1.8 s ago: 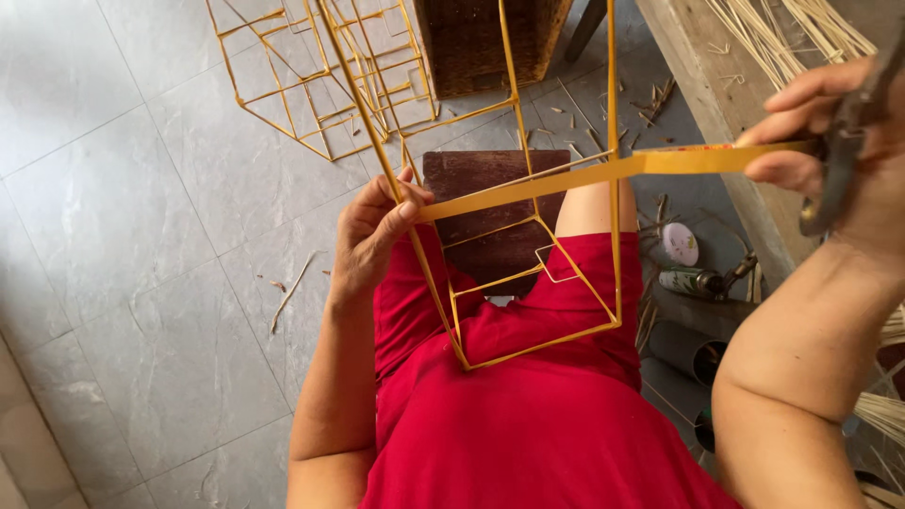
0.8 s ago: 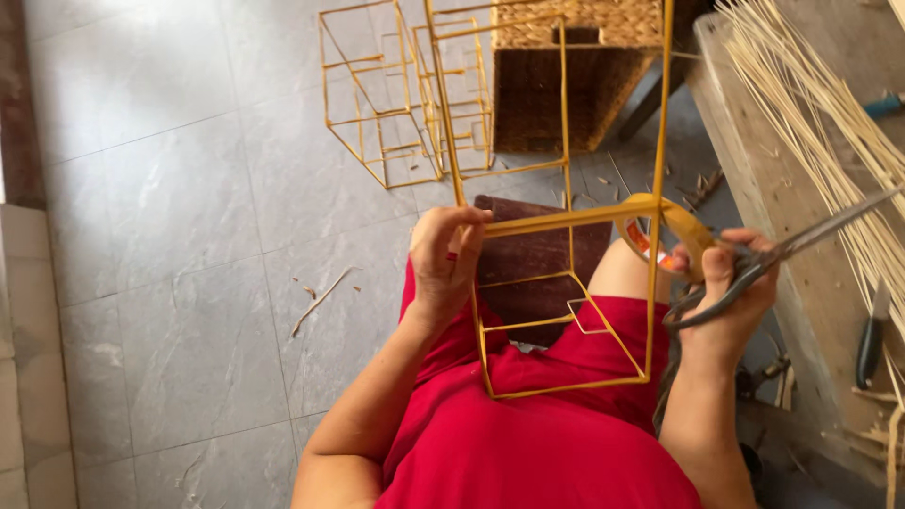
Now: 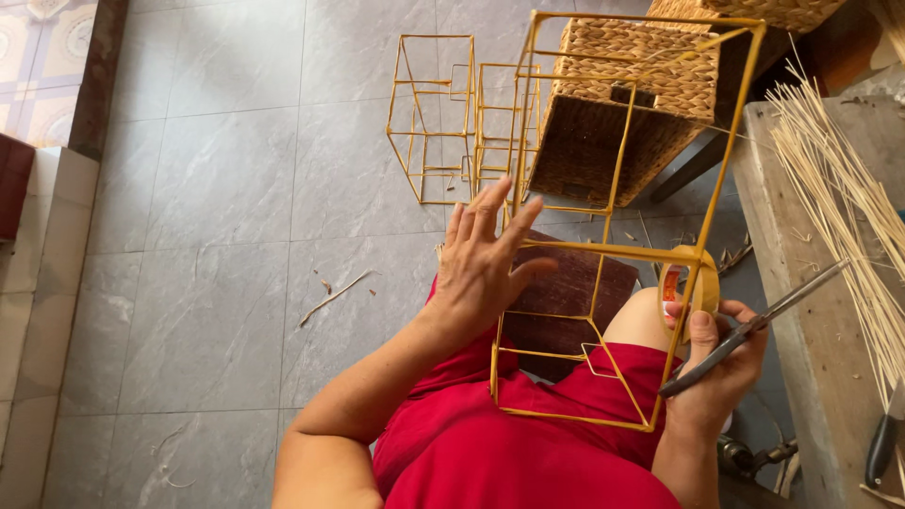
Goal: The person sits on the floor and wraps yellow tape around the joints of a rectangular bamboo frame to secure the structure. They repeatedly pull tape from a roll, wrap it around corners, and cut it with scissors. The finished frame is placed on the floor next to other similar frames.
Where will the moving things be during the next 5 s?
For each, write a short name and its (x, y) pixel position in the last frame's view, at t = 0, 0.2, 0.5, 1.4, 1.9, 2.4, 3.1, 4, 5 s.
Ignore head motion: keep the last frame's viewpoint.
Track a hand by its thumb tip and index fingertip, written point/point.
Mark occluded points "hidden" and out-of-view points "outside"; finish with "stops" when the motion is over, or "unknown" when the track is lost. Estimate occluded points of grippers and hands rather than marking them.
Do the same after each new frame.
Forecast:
yellow rectangular frame: (608, 233) (608, 233) (616, 238) (611, 231) (606, 228) (606, 228) (606, 228) (577, 203) (593, 196)
yellow tape roll: (687, 293) (686, 295) (703, 305) (716, 291) (720, 280) (709, 268) (726, 270) (804, 188) (620, 98)
dark metal scissors: (749, 328) (751, 330) (758, 334) (821, 302) (819, 287) (817, 286) (695, 373) (657, 318) (710, 202)
left hand: (547, 261)/(539, 215) (588, 270)/(619, 236) (686, 288)/(678, 269) (688, 255)/(709, 229) (710, 250)/(716, 246) (675, 254)/(686, 254) (679, 247)/(708, 251) (724, 204)/(749, 182) (622, 148)/(620, 127)
right hand: (700, 312)/(718, 309) (698, 314)/(717, 312) (700, 324)/(720, 316) (766, 296)/(779, 282) (760, 288)/(776, 270) (758, 280)/(799, 263) (662, 380)/(657, 360) (627, 322)/(623, 323) (680, 198)/(691, 188)

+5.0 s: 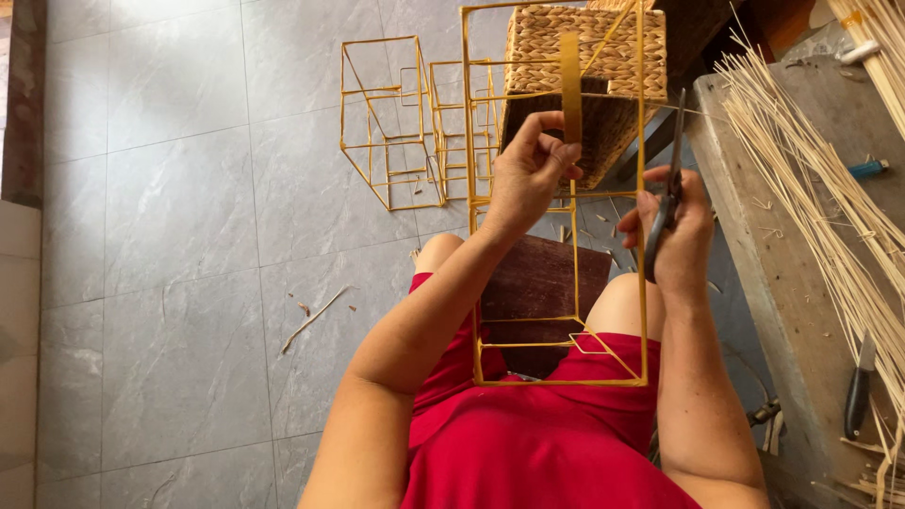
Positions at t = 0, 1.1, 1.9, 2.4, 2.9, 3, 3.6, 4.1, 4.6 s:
yellow rectangular frame: (554, 198) (569, 199) (576, 186) (574, 188) (574, 186) (569, 184) (538, 210) (565, 203) (579, 220)
yellow tape roll: (570, 92) (682, 260) (744, 274) (831, 315) (822, 320) stops
dark metal scissors: (670, 191) (764, 293) (792, 337) (859, 355) (846, 357) (835, 340) (843, 290) (831, 309) (831, 309)
left hand: (577, 146)/(573, 124) (613, 277)/(630, 258) (616, 238)/(639, 218) (613, 235)/(630, 227) (608, 212)/(626, 205) (605, 204)/(622, 197) (459, 224)/(451, 191) (488, 207)/(487, 185) (508, 221)/(518, 204)
right hand: (640, 190)/(649, 179) (713, 287)/(725, 267) (774, 311)/(755, 312) (858, 317)/(851, 330) (817, 337)/(834, 349) (804, 324)/(833, 335) (824, 291)/(849, 282) (647, 163)/(626, 160) (662, 195)/(640, 192)

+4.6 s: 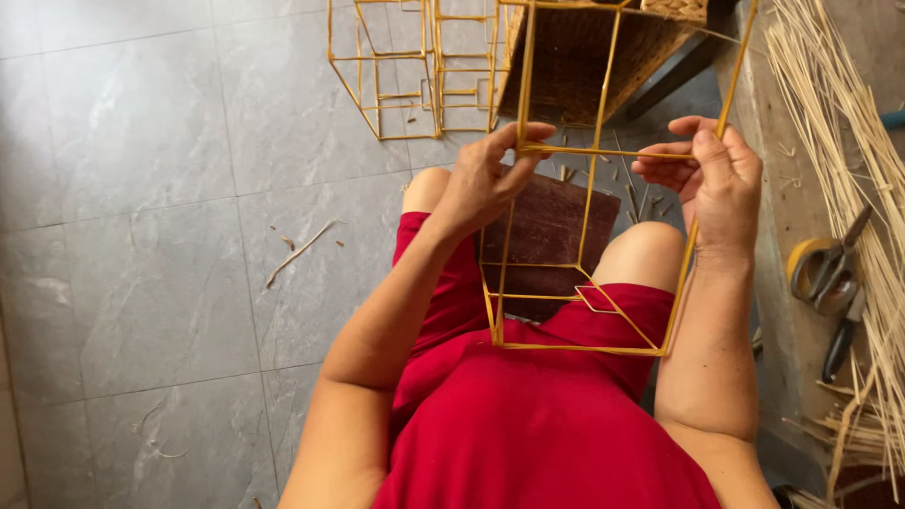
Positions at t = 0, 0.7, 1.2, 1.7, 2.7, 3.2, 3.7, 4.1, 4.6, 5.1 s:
yellow rectangular frame: (611, 156) (639, 207) (662, 217) (596, 194) (392, 126) (340, 157) (294, 140) (291, 162) (326, 128) (323, 129)
left hand: (531, 153)/(541, 134) (527, 189)/(528, 151) (505, 181)/(514, 191) (390, 193)/(401, 225) (365, 266)/(333, 235) (284, 186)/(313, 178) (203, 123)/(228, 112) (273, 153)/(282, 136) (301, 106)/(312, 91) (364, 146)/(376, 141)
right hand: (705, 131)/(679, 127) (808, 234)/(782, 222) (816, 285)/(811, 272) (743, 187)/(723, 164) (457, 177)/(463, 168) (386, 134)/(384, 88) (493, 222)/(486, 211) (497, 222)/(490, 215) (522, 224)/(515, 217) (556, 193)/(547, 186)

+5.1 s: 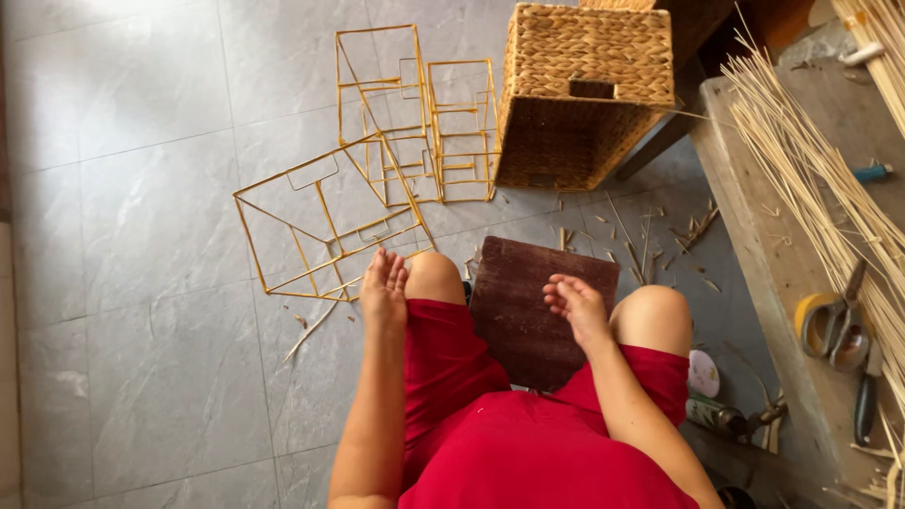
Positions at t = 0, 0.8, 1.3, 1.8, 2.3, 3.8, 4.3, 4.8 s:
yellow tape roll: (827, 325) (827, 325) (827, 325) (827, 325) (839, 326) hidden (837, 118) hidden
dark metal scissors: (844, 318) (853, 311) (843, 310) (848, 386) (813, 305) hidden hidden (814, 177)
left hand: (371, 239)/(382, 231) (464, 248)/(473, 228) (460, 246)/(468, 227) (457, 247)/(464, 228) (462, 248)/(469, 230) (464, 244)/(476, 240) (454, 244)/(467, 243) (425, 244)/(450, 239)
right hand: (555, 268)/(545, 261) (856, 318)/(904, 313) (857, 323)/(887, 310) (844, 388)/(880, 382) (810, 336)/(865, 311) unknown

